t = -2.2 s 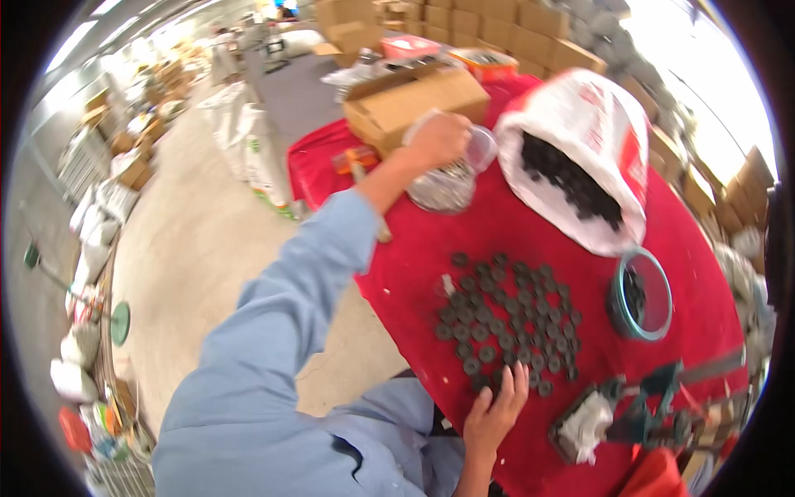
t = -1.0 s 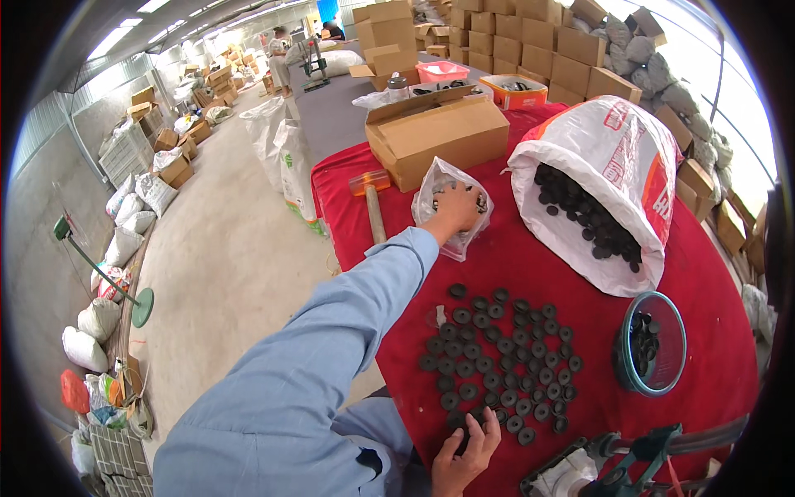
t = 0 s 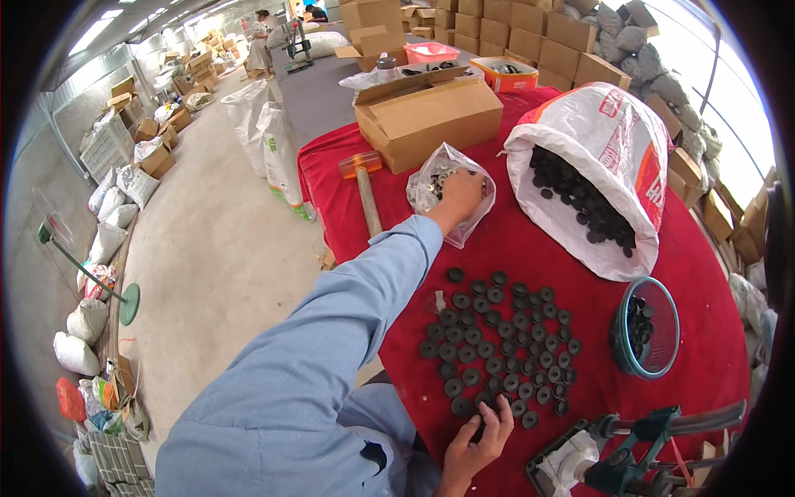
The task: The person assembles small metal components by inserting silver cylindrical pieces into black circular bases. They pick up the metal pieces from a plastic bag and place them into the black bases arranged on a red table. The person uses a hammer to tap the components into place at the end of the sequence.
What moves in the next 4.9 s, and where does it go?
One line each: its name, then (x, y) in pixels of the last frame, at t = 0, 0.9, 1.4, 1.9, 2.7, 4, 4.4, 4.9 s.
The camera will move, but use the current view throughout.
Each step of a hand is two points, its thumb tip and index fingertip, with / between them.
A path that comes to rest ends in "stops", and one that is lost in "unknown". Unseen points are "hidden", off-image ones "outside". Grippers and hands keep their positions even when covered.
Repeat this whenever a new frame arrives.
handful of silver bearings: hidden hidden (460, 175) (502, 317) (420, 403) (418, 412) (418, 410) (417, 419)
silver bearing: hidden hidden hidden hidden (489, 431) (479, 425) (478, 420) (477, 415)
left hand: (478, 188)/(476, 181) (451, 156)/(456, 158) (451, 152)/(463, 159) (519, 291)/(521, 314) (437, 374)/(439, 402) (436, 391)/(433, 416) (438, 390)/(435, 414) (435, 398)/(433, 425)
right hand: (479, 421)/(483, 406) (486, 419)/(489, 408) (504, 389)/(508, 373) (528, 338)/(539, 325) (484, 432)/(496, 422) (471, 446)/(481, 425) (468, 438)/(479, 418) (432, 422)/(445, 408)

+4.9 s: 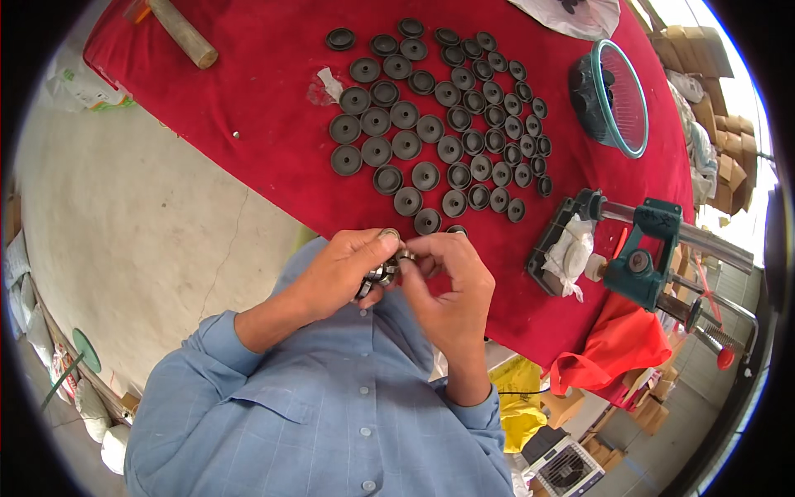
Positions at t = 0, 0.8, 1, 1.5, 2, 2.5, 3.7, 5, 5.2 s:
handful of silver bearings: (381, 270) (380, 271) (381, 271) (380, 272) (384, 273) (380, 279) (359, 234) (327, 232) (325, 229)
silver bearing: (406, 257) (427, 224) stops
silver bearing: hidden hidden hidden hidden (396, 239) (433, 234) (457, 207) (451, 204) (451, 204)
left hand: (391, 231)/(404, 265) (392, 232)/(405, 270) (393, 232)/(406, 271) (391, 233)/(405, 270) (401, 240)/(402, 276) (399, 245)/(401, 279) (353, 184)/(380, 195) (312, 190)/(339, 192) (311, 189)/(340, 188)
right hand: (402, 264)/(411, 238) (430, 246)/(429, 224) (429, 255)/(429, 232) (429, 256)/(429, 232) (420, 259)/(418, 232) (440, 239)/(441, 224) (454, 235)/(459, 206) (414, 228)/(413, 205) (403, 234)/(407, 204)

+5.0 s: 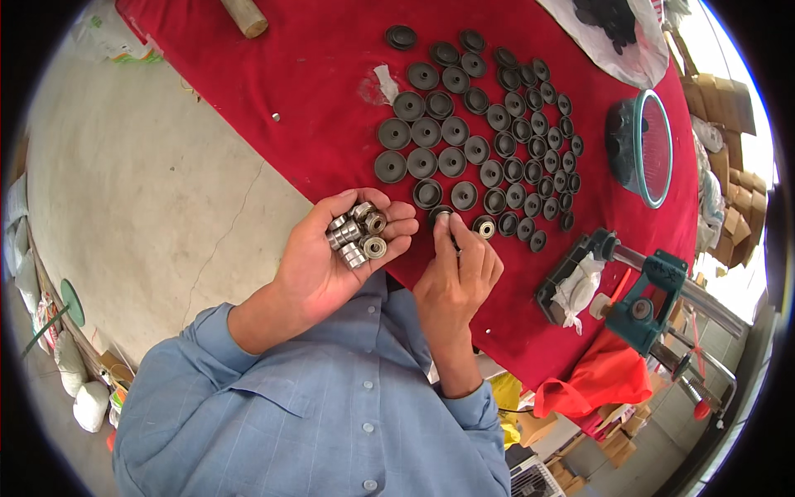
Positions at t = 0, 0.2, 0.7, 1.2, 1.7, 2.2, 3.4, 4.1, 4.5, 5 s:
handful of silver bearings: (356, 235) (355, 232) (354, 232) (355, 234) (356, 236) (355, 236) (337, 214) stops
silver bearing: hidden hidden (441, 221) (465, 191) (461, 199) (458, 207) stops
silver bearing: hidden hidden hidden hidden hidden (368, 247) (453, 158) (446, 160) stops
silver bearing: hidden hidden hidden hidden hidden hidden hidden (355, 206) (416, 161) (418, 160)
left hand: (346, 189)/(376, 197) (347, 187)/(378, 193) (346, 189)/(376, 196) (345, 192)/(377, 201) (347, 191)/(380, 202) (346, 193)/(378, 198) (326, 176)/(358, 181) stops
right hand: (439, 242)/(444, 219) (430, 248)/(441, 220) (431, 234)/(447, 211) (463, 217)/(466, 190) (462, 239)/(465, 201) (389, 264)/(386, 233) (457, 205)/(455, 165) (369, 234)/(368, 211) (420, 174)/(426, 157) (425, 200)/(420, 162)

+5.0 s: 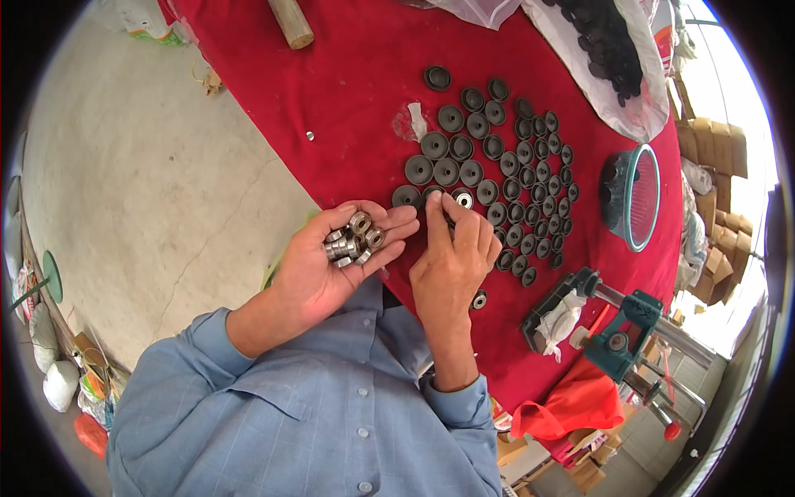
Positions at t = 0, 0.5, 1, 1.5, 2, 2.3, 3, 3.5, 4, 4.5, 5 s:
handful of silver bearings: (353, 241) (349, 242) (328, 242) (330, 241) (342, 250) (344, 252) (340, 249) (342, 243) stops
silver bearing: hidden (372, 233) (417, 198) (407, 201) stops
silver bearing: hidden hidden hidden hidden hidden (376, 242) (420, 166) stops
silver bearing: hidden hidden hidden hidden hidden hidden hidden hidden (364, 252) (444, 169) (448, 170)
left hand: (345, 202)/(377, 210) (346, 205)/(380, 209) (324, 204)/(356, 195) (326, 202)/(359, 195) (339, 209)/(377, 199) (339, 210)/(380, 203) (335, 207)/(371, 211) (337, 201)/(376, 201) (330, 205)/(369, 199) (332, 205)/(372, 204) (335, 205)/(379, 199)
right hand: (435, 232)/(436, 197) (376, 249)/(380, 226) (419, 211)/(422, 197) (407, 230)/(409, 205) (374, 253)/(365, 216) (385, 247)/(381, 221) (418, 199)/(418, 170) (424, 198)/(424, 169) (364, 261)/(376, 238) (441, 181)/(449, 165) (448, 207)/(453, 175)

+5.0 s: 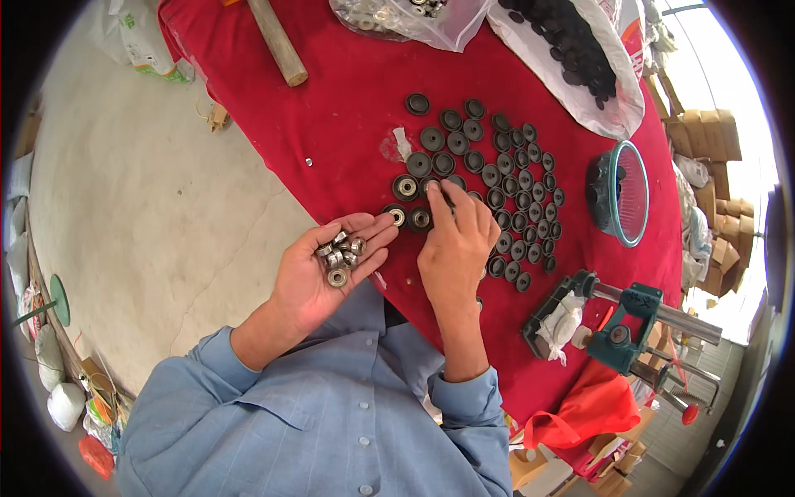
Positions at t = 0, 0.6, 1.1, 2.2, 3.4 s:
handful of silver bearings: (340, 257) (355, 268) (360, 273) (356, 255) (383, 282)
silver bearing: hidden (371, 261) (454, 186) stops
left hand: (333, 224)/(371, 216) (354, 234)/(396, 226) (359, 237)/(396, 239) (360, 221)/(392, 222) (384, 242)/(416, 253)
right hand: (436, 220)/(438, 190) (378, 277)/(377, 257) (454, 197)/(461, 184) (459, 218)/(462, 185) (469, 216)/(474, 204)

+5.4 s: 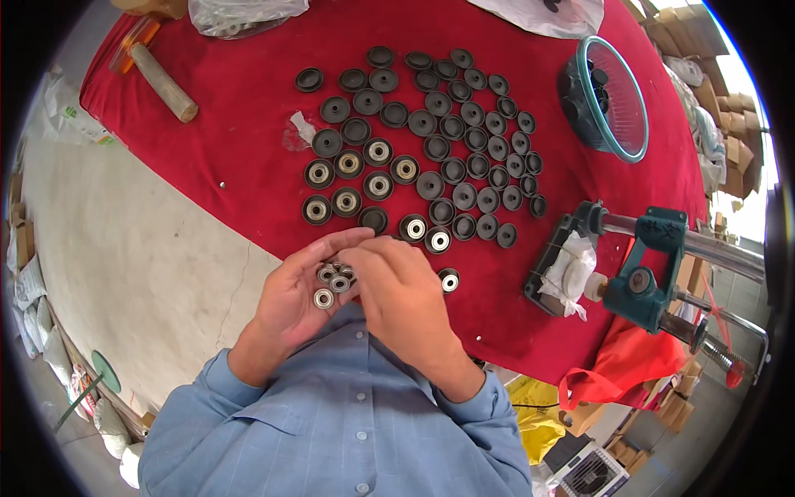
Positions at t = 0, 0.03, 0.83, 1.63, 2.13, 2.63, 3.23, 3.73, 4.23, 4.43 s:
handful of silver bearings: (333, 283) (335, 281) (337, 281) (336, 277) (341, 283) (361, 297) (365, 300) (366, 300) (375, 309) (376, 310)
silver bearing: (347, 267) (357, 258) (431, 188) (424, 184) (430, 187) stops
silver bearing: hidden hidden hidden hidden (357, 286) (385, 294) (505, 234) (505, 236) (510, 244) (510, 244)
left hand: (321, 240)/(367, 230) (321, 242)/(367, 231) (327, 251)/(366, 241) (328, 247)/(361, 237) (329, 250)/(371, 235) (349, 272)/(392, 252) (370, 278)/(390, 276) (370, 278)/(389, 276) (380, 283)/(415, 268) (384, 288)/(417, 270)
right hand: (367, 276)/(354, 245) (373, 269)/(363, 239) (437, 200)/(435, 182) (422, 214)/(428, 182) (370, 298)/(370, 269) (375, 311)/(376, 300) (505, 241)/(510, 230) (504, 256)/(508, 229) (404, 314)/(408, 290) (407, 307)/(411, 291)

